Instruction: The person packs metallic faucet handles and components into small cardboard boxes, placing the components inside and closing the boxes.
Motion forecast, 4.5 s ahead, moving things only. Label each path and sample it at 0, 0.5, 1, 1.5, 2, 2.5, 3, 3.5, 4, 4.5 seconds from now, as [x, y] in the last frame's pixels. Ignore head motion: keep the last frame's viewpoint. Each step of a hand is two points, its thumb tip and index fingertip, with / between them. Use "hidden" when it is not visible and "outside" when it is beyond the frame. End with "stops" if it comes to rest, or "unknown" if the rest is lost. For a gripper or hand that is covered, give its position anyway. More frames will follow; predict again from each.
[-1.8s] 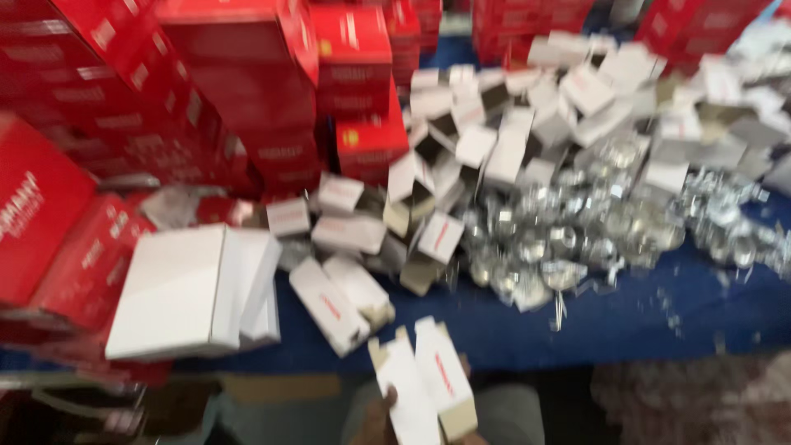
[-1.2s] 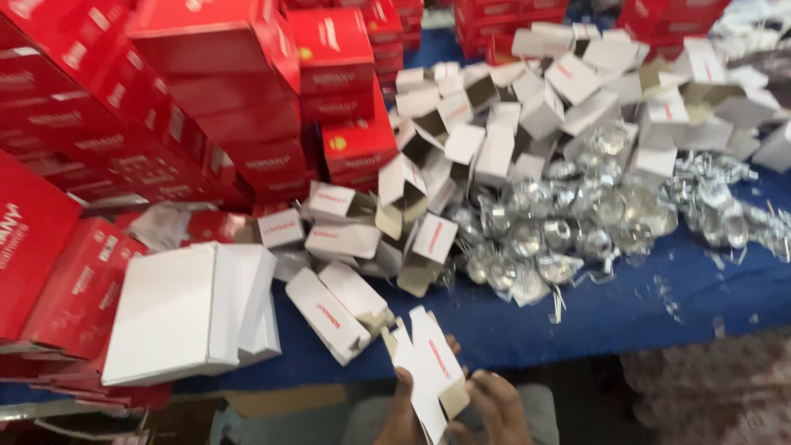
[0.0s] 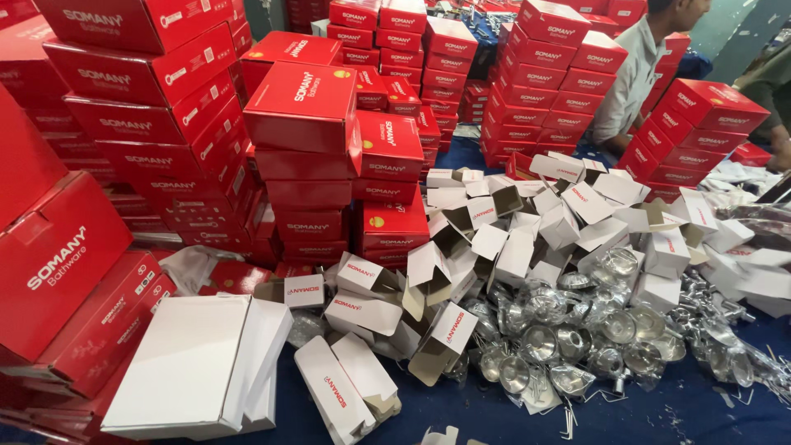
small white Somany cardboard box: [441, 438] outside outside outside outside outside outside outside outside outside
left hand: [419, 426]/[425, 401] [425, 436]/[429, 396] outside/[432, 417] [425, 444]/[417, 420] [417, 438]/[411, 422] [417, 439]/[411, 428] outside/[413, 442] outside/[402, 443] outside outside
right hand: [436, 441]/[467, 413] outside/[477, 401] outside/[469, 426] outside/[446, 427] [431, 442]/[436, 426] [430, 438]/[433, 433] [428, 442]/outside outside outside outside

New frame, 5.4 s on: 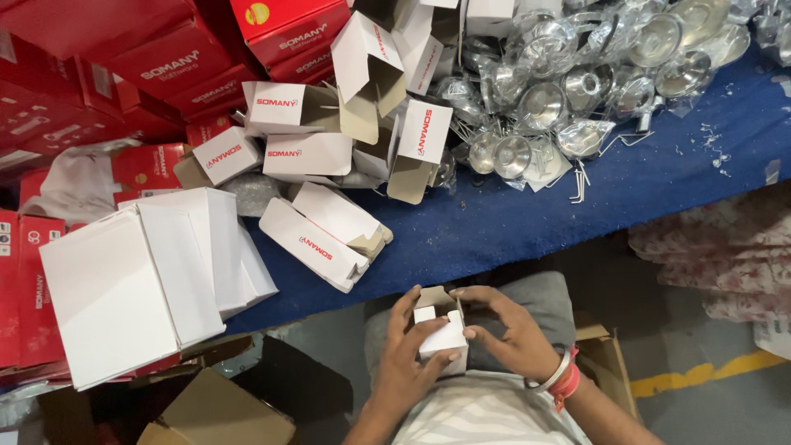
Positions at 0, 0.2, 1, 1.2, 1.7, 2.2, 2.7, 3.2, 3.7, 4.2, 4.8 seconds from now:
small white Somany cardboard box: [440, 331] [443, 333] [445, 321] [455, 318] [462, 325] [456, 340] [447, 336] [453, 335] [441, 338] [432, 340] [455, 218]
left hand: [458, 353]/[444, 322] [460, 359]/[446, 330] [447, 345]/[412, 296] [429, 330]/[426, 279] [474, 348]/[453, 297] [471, 371]/[457, 308] [457, 356]/[442, 298] [472, 363]/[455, 304] [441, 300]/[442, 284] [371, 280]/[426, 274] [470, 257]/[424, 209]
right hand: [466, 331]/[461, 295] [467, 336]/[449, 313] [476, 327]/[459, 313] [473, 325]/[470, 304] [485, 331]/[474, 312] [487, 339]/[470, 333] [472, 342]/[461, 317] [472, 346]/[467, 337] [454, 359]/[448, 302] [458, 351]/[437, 282] [480, 271]/[476, 246]

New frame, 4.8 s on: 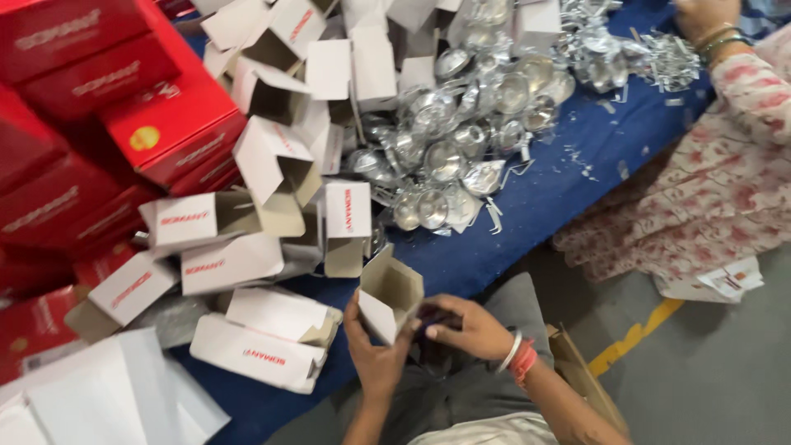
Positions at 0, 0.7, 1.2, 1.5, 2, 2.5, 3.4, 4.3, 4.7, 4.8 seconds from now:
small white Somany cardboard box: [389, 297] [376, 285] stops
plastic-wrapped chrome flange: hidden [531, 91] [505, 84] [493, 99] [531, 154] [487, 269] [428, 341] [426, 333] [426, 345] [425, 343]
left hand: [416, 322]/[358, 292] [403, 292]/[347, 277] [401, 295]/[330, 289] [410, 304]/[360, 301] [475, 300]/[460, 271] [476, 319]/[437, 278] [426, 331]/[423, 321] [420, 332]/[413, 317] [418, 338]/[415, 327] [419, 337]/[415, 325]
right hand: [430, 333]/[418, 309] [525, 120]/[535, 94] [502, 87]/[514, 68] [508, 95]/[515, 79] [541, 150]/[544, 136] [504, 258]/[498, 257] [484, 189]/[488, 175] [407, 238]/[402, 224] [402, 251]/[401, 243] [398, 252]/[398, 243]

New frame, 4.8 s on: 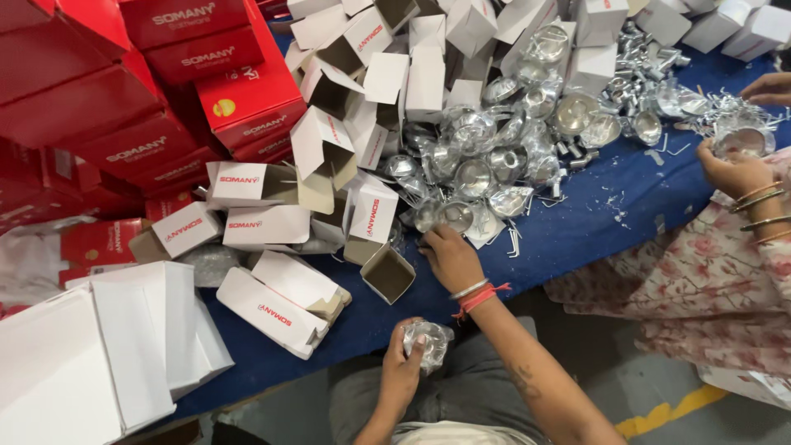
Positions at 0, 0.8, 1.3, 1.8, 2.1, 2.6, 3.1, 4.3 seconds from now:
plastic-wrapped chrome flange: [426, 345] [439, 345] [439, 334] [439, 333] [436, 335] [434, 344] [446, 349] [394, 275]
plastic-wrapped round chrome cap: [455, 216] [455, 216] [455, 216] [455, 216] [461, 232] [431, 332] [446, 338] [397, 269]
small metal hex key: [420, 246] [439, 324] [438, 328] [437, 329] [436, 332] hidden hidden hidden
small metal hex key: [514, 240] [514, 240] [517, 235] [446, 325] [440, 334] hidden hidden hidden
left hand: [422, 336]/[421, 325] [425, 328]/[431, 317] [439, 329]/[433, 313] [426, 323]/[433, 311] [432, 326]/[432, 313] [430, 327]/[433, 317] [440, 342]/[423, 308] [408, 298]/[368, 266]
right hand: [423, 251]/[425, 244] [443, 342]/[439, 319] [518, 242]/[527, 244] [460, 322]/[461, 314] [466, 232]/[472, 216] [448, 326]/[452, 316] [447, 347]/[441, 323] [416, 279]/[404, 259]

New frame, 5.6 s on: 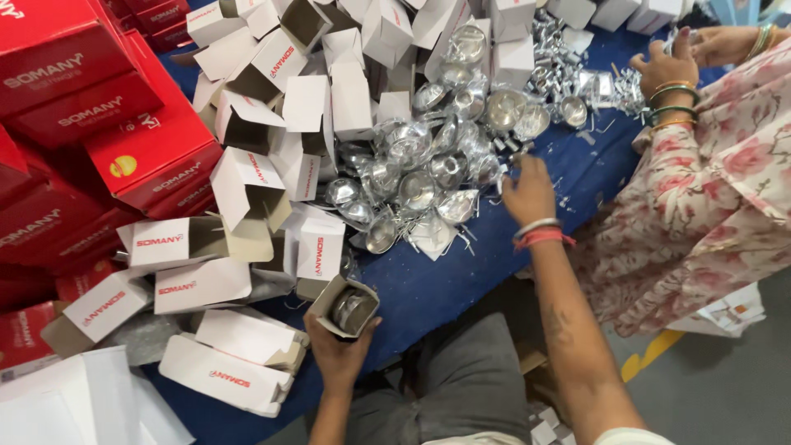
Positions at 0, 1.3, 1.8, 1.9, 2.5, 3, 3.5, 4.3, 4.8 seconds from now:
small white Somany cardboard box: [344, 309] [360, 309] [357, 313] [354, 314] [350, 316] [356, 317] [354, 310] stops
plastic-wrapped round chrome cap: [352, 308] [357, 311] [353, 320] [349, 320] [344, 323] [353, 318] [348, 315] hidden hidden
short chrome cylindrical sleeves: [510, 171] [363, 331] [358, 331] [360, 325] [349, 330] [364, 322] [359, 324] hidden hidden
left hand: [379, 318]/[334, 296] [379, 333]/[329, 302] [376, 332]/[327, 302] [379, 332]/[324, 302] [377, 332]/[328, 300] [375, 334]/[324, 304] [369, 332]/[331, 323] [353, 322]/[337, 308] [359, 332]/[352, 314]
right hand: [497, 179]/[506, 161] [374, 335]/[373, 326] [372, 344]/[355, 338] [378, 327]/[357, 320] [353, 331]/[341, 318] [384, 320]/[367, 319] [377, 303]/[369, 285] [367, 328]/[361, 307] [375, 326]/[364, 306]

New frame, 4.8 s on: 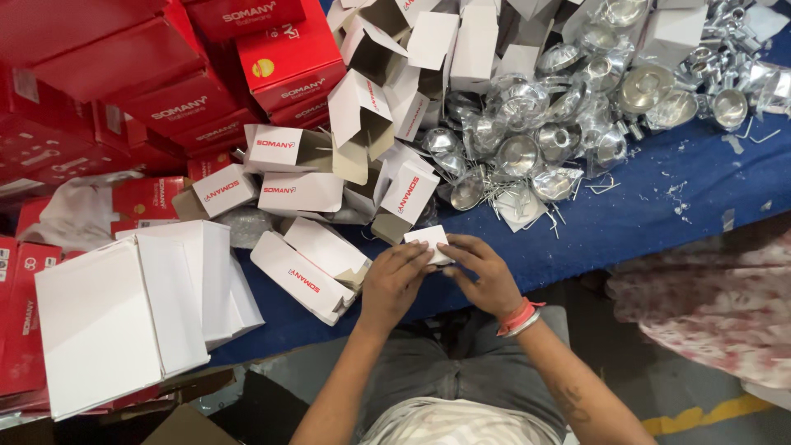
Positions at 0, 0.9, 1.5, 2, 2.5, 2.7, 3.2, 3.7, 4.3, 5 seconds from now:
small white Somany cardboard box: [426, 246] [425, 246] [425, 238] [425, 240] [439, 226] [534, 223] [711, 158] stops
small white Somany cardboard box: hidden hidden hidden hidden hidden hidden hidden hidden [783, 54] [408, 248]
left hand: [431, 269]/[429, 250] [424, 277]/[435, 264] [424, 270]/[430, 261] [417, 266]/[428, 255] [431, 259]/[435, 252] [422, 281]/[420, 269] [442, 280]/[440, 264] [445, 278]/[444, 268] [472, 291]/[457, 261] [445, 275]/[377, 230]
right hand: [446, 269]/[441, 247] [454, 275]/[444, 264] [455, 262]/[446, 252] [453, 259]/[444, 253] [433, 255]/[451, 222] [515, 240]/[560, 219] [677, 172]/[740, 151] [670, 79]/[696, 69] [742, 135]/[780, 120] [568, 175]/[594, 162]

